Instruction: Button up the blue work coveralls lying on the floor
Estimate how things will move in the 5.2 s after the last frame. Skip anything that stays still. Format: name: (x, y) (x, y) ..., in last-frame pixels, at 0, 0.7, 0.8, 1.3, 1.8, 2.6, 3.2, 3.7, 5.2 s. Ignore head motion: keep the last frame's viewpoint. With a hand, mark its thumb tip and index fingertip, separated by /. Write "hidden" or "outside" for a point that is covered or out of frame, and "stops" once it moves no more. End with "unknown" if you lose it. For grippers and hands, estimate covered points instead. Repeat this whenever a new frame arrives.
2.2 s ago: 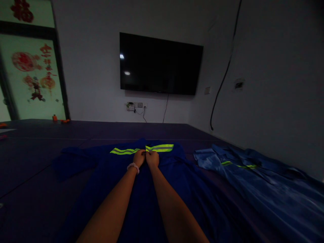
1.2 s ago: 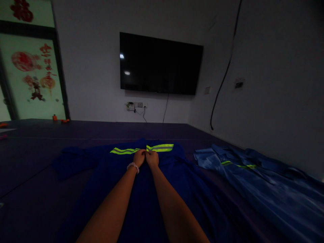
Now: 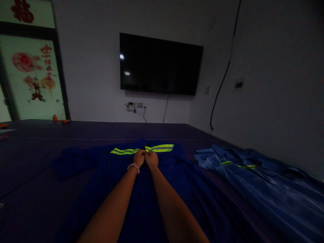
left hand: (144, 154)/(148, 152) (146, 154)/(149, 151) (147, 154)/(149, 151) (150, 160)/(149, 162) (147, 165)/(142, 172) (144, 168)/(145, 171) (144, 167)/(145, 172) (144, 166)/(143, 172) (144, 173)/(146, 171)
right hand: (146, 153)/(145, 156) (147, 151)/(145, 153) (147, 151)/(146, 154) (153, 149)/(150, 150) (148, 158)/(146, 157) (146, 171)/(147, 172) (147, 171)/(147, 172) stops

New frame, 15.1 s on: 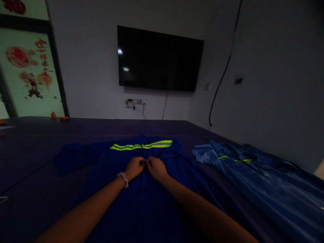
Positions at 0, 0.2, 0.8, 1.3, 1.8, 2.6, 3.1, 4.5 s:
dark blue coveralls with reflective stripes: (141, 181) (141, 181) (142, 182) (141, 185) (141, 190) (141, 194) (139, 193) (140, 199)
left hand: (144, 165)/(145, 167) (145, 164)/(144, 167) (146, 164)/(146, 161) (148, 180)/(145, 177) (148, 187)/(146, 188) (143, 186)/(143, 188) (140, 187)/(144, 190) (142, 188)/(142, 192)
right hand: (147, 161)/(148, 165) (147, 161)/(148, 164) (146, 160)/(147, 167) (147, 173)/(145, 176) (151, 186)/(147, 184) (144, 189)/(144, 190) (147, 188)/(145, 190) (147, 187)/(146, 189)

